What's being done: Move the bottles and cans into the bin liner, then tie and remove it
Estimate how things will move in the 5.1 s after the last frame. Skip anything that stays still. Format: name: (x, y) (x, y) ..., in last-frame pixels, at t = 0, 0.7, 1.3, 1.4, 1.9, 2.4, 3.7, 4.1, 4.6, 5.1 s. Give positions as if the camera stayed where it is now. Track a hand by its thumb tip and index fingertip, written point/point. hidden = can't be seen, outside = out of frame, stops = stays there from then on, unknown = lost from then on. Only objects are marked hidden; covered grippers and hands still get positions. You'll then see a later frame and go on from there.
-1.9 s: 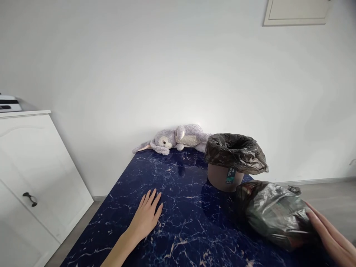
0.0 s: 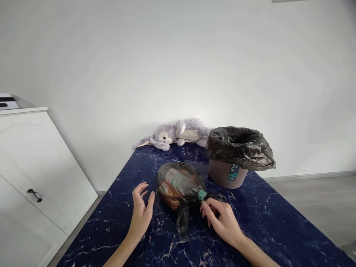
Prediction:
left hand: (151, 192)/(147, 186) (166, 207)/(168, 199) (177, 220)/(183, 208) (176, 218)/(178, 208) (174, 218)/(190, 213) (165, 214)/(181, 207) (169, 203)/(167, 204) (176, 216)/(179, 222) (164, 201)/(162, 203) (146, 184)/(141, 188)
right hand: (202, 203)/(203, 216) (201, 205)/(197, 202) (196, 215)/(201, 221) (197, 214)/(200, 220) (194, 216)/(197, 217) (194, 216)/(193, 220) (197, 207)/(193, 193) (193, 219)/(191, 216) (197, 211)/(197, 215) (204, 198)/(205, 203)

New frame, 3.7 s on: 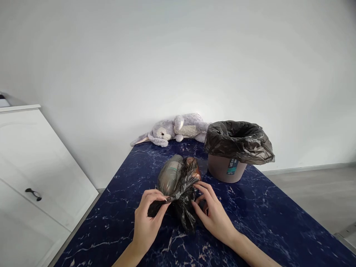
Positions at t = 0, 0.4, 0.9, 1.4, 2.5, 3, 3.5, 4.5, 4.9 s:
black plastic garbage bag: (180, 188) (181, 190) (181, 190) (176, 181) (181, 186) (180, 184) (181, 184) (178, 184) (174, 191)
left hand: (166, 200)/(165, 201) (173, 212)/(177, 218) (161, 197)/(160, 200) (143, 182)/(138, 185) (167, 204)/(173, 196) (164, 200)/(162, 189) (166, 203)/(168, 192) (151, 195)/(152, 186) (149, 190)/(142, 174)
right hand: (195, 202)/(191, 188) (191, 214)/(190, 211) (195, 206)/(196, 210) (203, 193)/(203, 198) (197, 203)/(196, 205) (202, 196)/(203, 200) (193, 207)/(197, 200) (205, 192)/(205, 193) (189, 214)/(190, 216)

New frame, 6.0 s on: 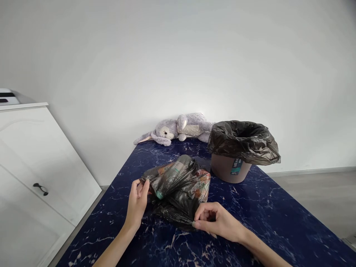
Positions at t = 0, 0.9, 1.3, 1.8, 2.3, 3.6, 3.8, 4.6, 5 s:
black plastic garbage bag: (178, 191) (179, 192) (181, 193) (179, 195) (172, 204) (182, 197) stops
left hand: (150, 180)/(149, 182) (147, 177)/(153, 172) (159, 188)/(162, 177) (164, 191)/(163, 185) (141, 180)/(140, 171) (162, 193)/(165, 181) (165, 198)/(170, 191) (177, 215)/(177, 202) (168, 202)/(170, 192)
right hand: (193, 229)/(196, 226) (198, 229)/(198, 224) (197, 228)/(196, 222) (196, 229)/(196, 224) (192, 247)/(190, 243) (201, 204)/(199, 197) (199, 205)/(195, 197) (195, 215)/(192, 213) (193, 221)/(194, 222)

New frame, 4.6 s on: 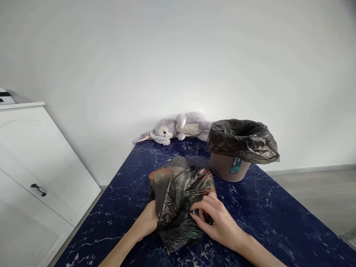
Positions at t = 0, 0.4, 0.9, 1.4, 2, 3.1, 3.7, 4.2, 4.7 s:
black plastic garbage bag: (180, 200) (180, 198) (171, 199) (172, 198) (172, 198) (172, 198) (174, 198) stops
clear water bottle with teal cap: hidden hidden hidden (123, 185) (110, 189) (105, 174) stops
left hand: (176, 215)/(176, 202) (167, 202)/(168, 192) (136, 180)/(135, 185) (105, 175)/(105, 183) (102, 172)/(86, 180) (124, 177)/(101, 174) (135, 184)/(132, 182) (155, 196)/(159, 189) (156, 193)/(156, 180)
right hand: (193, 215)/(190, 213) (192, 221)/(193, 222) stops

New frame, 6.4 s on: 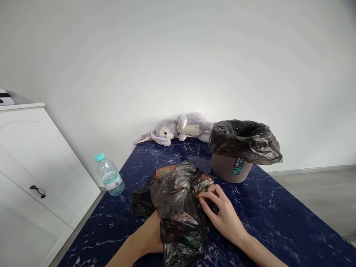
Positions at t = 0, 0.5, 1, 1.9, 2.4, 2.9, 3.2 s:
black plastic garbage bag: (176, 206) (173, 206) (173, 196) (175, 199) stops
clear water bottle with teal cap: hidden hidden hidden (117, 195) (91, 203) (95, 198) (94, 199)
right hand: (202, 199)/(199, 199) (203, 200)/(199, 200) (206, 196)/(206, 196) (206, 195)/(207, 197) (206, 196)/(207, 197) (208, 195)/(209, 193) (207, 195)/(208, 185)

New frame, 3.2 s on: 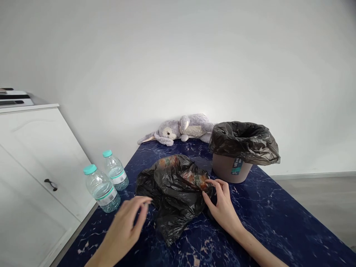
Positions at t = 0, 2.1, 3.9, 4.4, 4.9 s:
black plastic garbage bag: (174, 195) (180, 196) (174, 205) stops
right hand: (205, 192)/(207, 183) (209, 185)/(208, 191) (217, 182)/(215, 187) (211, 188)/(211, 182) (194, 220)/(186, 203)

